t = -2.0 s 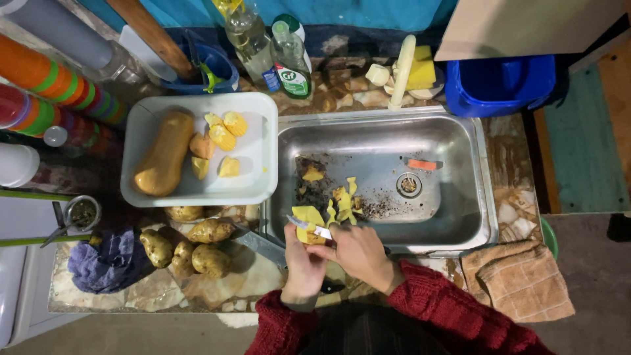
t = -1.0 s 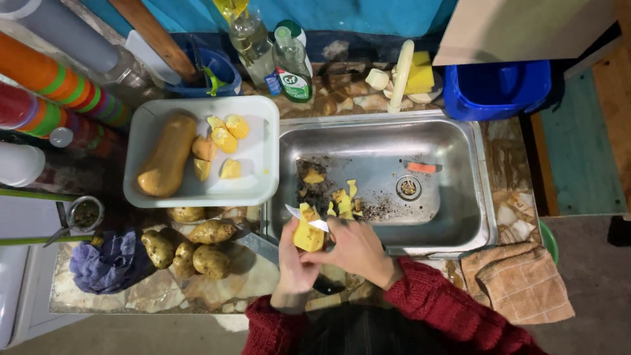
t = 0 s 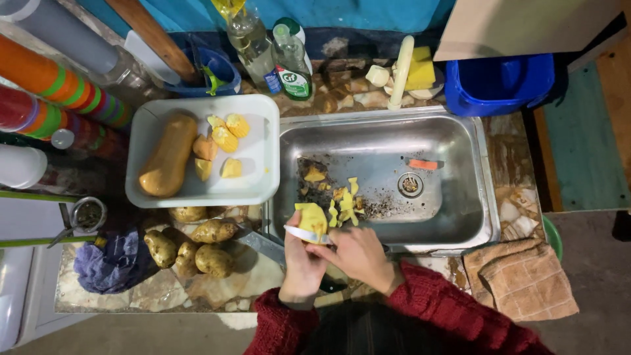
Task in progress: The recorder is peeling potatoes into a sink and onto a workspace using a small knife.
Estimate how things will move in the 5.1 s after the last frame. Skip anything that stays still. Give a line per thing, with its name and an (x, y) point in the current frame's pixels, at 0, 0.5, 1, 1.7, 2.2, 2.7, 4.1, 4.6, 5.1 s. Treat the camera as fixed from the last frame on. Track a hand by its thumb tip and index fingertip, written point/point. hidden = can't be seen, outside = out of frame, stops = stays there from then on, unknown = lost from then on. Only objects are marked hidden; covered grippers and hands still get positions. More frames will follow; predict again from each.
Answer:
peeled yellow potato: (313, 222) (311, 225) (308, 228) (321, 219) (323, 204) (321, 203) (301, 238) (292, 253) (242, 304)
small black-handled knife: (319, 239) (314, 222) (325, 232) hidden hidden (327, 209) (313, 220) (314, 195) (315, 179)
left hand: (296, 216)/(310, 215) (293, 215)/(309, 212) (294, 218)/(310, 214) (303, 215)/(318, 203) (303, 208)/(309, 201) (310, 203)/(312, 201) (286, 220)/(298, 213) (272, 247)/(287, 240) (219, 300)/(236, 285)

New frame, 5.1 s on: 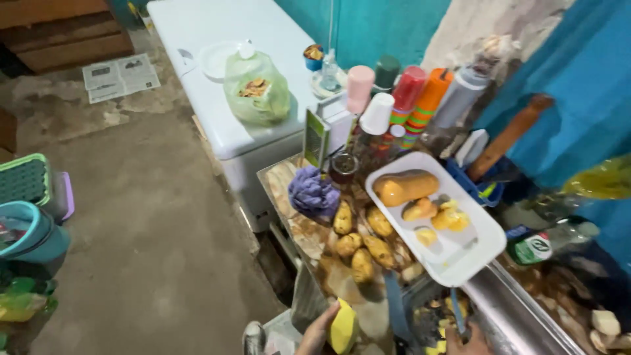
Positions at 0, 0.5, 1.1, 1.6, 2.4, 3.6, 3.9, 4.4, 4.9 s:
peeled yellow potato: (343, 326) (246, 251) (160, 174) (160, 103) (187, 41) (193, 44) (193, 45) (193, 32) (192, 38)
small black-handled knife: (460, 320) (319, 225) (206, 140) (195, 86) (220, 66) (223, 82) (222, 81) (212, 58) (209, 52)
left hand: (337, 303)/(352, 309) (237, 234)/(249, 237) (150, 163)/(164, 165) (153, 94)/(166, 100) (188, 31)/(196, 40) (195, 35)/(201, 45) (196, 36)/(201, 46) (186, 30)/(200, 33) (189, 30)/(196, 40)
right hand: (444, 332)/(467, 321) (312, 229)/(316, 232) (201, 142)/(210, 146) (188, 89)/(194, 95) (212, 66)/(216, 73) (216, 83)/(219, 88) (214, 82)/(218, 88) (206, 57)/(211, 61) (202, 53)/(205, 56)

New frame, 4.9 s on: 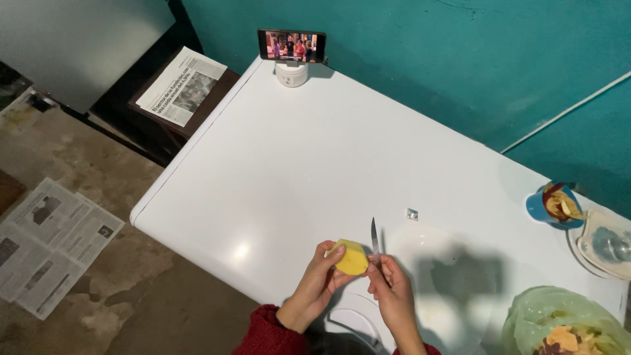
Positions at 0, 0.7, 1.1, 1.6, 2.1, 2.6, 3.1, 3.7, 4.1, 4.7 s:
peeled yellow potato: (351, 257) (353, 280) (342, 256) (351, 271) (363, 277) (338, 275) (390, 284) (432, 282) (444, 273) (440, 290)
small black-handled knife: (377, 252) (379, 255) (387, 260) (377, 275) (384, 285) (431, 301) (441, 304) (479, 309) (473, 303) (476, 311)
left hand: (340, 245)/(340, 244) (354, 259)/(362, 260) (340, 247)/(346, 230) (351, 257)/(372, 259) (366, 266)/(383, 270) (321, 256)/(356, 267) (390, 279)/(390, 271) (437, 283)/(423, 264) (441, 286)/(430, 257) (446, 305)/(434, 269)
right hand: (371, 267)/(367, 261) (378, 264)/(370, 269) (384, 271)/(378, 274) (378, 273)/(367, 273) (392, 280)/(379, 282) (428, 307)/(425, 294) (437, 315)/(442, 293) (475, 326)/(480, 301) (471, 328)/(473, 302) (479, 325)/(469, 321)

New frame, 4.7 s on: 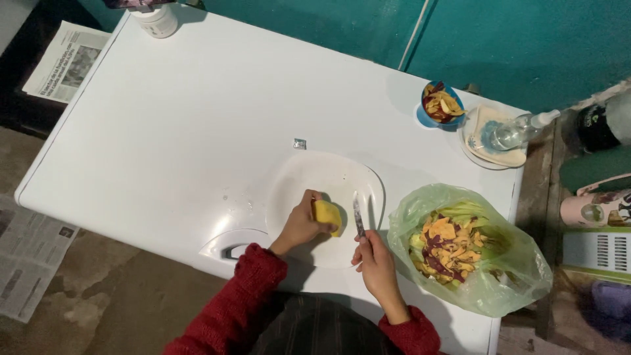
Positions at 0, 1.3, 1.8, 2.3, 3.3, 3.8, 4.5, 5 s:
peeled yellow potato: (328, 216) (344, 236) (387, 249) (399, 254) (387, 246) (397, 252) (401, 248) (414, 257)
small black-handled knife: (360, 227) (364, 225) (397, 233) (411, 235) (440, 239) (457, 223) (434, 229) (431, 243)
left hand: (333, 228)/(323, 198) (353, 255)/(343, 223) (405, 255)/(385, 237) (409, 258)/(401, 240) (406, 259)/(387, 228) (405, 264)/(399, 235) (395, 246)/(398, 228) (421, 287)/(419, 236)
right hand: (361, 239)/(356, 238) (340, 251)/(374, 252) (394, 250)/(402, 267) (408, 238)/(417, 273) (414, 260)/(438, 253) (430, 237)/(449, 248) (432, 244)/(431, 232) (413, 279)/(444, 250)

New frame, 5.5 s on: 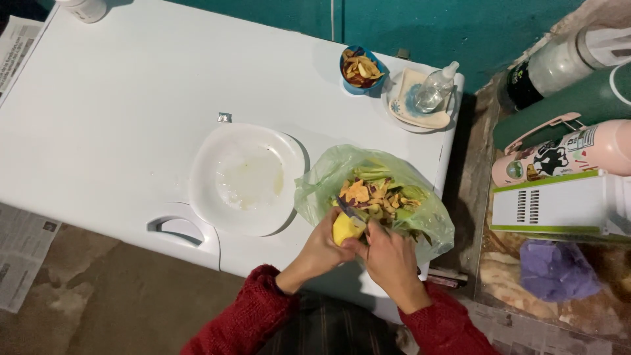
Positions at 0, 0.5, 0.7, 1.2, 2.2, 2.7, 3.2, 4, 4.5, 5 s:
peeled yellow potato: (347, 228) (337, 216) (325, 213) (338, 229) (341, 229) (334, 215) (348, 223) (329, 206) (326, 208) (303, 224)
small black-handled knife: (355, 217) (350, 218) (368, 204) (349, 212) (341, 210) (392, 199) (380, 187) (389, 186) (388, 201) (384, 210)
left hand: (355, 249)/(354, 210) (350, 238)/(339, 200) (339, 233)/(330, 198) (315, 208)/(340, 208) (326, 209)/(337, 201) (310, 200)/(333, 197) (325, 203)/(345, 204) (309, 190)/(335, 191) (301, 195)/(334, 196) (303, 218)/(311, 204)
right hand: (342, 242)/(369, 231) (352, 229)/(357, 241) (374, 213)/(374, 228) (322, 253)/(362, 223) (350, 223)/(360, 239) (381, 215)/(403, 214) (361, 203)/(381, 205) (388, 203)/(397, 198) (393, 215)/(399, 201) (378, 230)/(384, 222)

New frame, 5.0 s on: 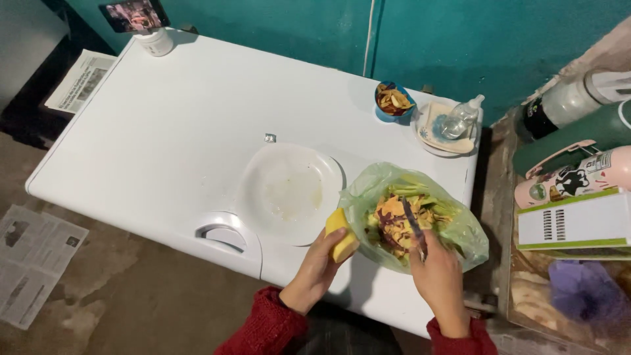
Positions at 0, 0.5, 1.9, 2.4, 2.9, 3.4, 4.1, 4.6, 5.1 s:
peeled yellow potato: (341, 235) (332, 269) outside outside outside outside stops
small black-handled knife: (415, 227) (426, 289) outside outside outside outside outside outside outside
left hand: (343, 228)/(349, 218) (328, 263)/(339, 264) outside outside outside outside outside outside outside
right hand: (410, 244)/(415, 238) (416, 298)/(422, 299) outside outside outside outside outside outside outside

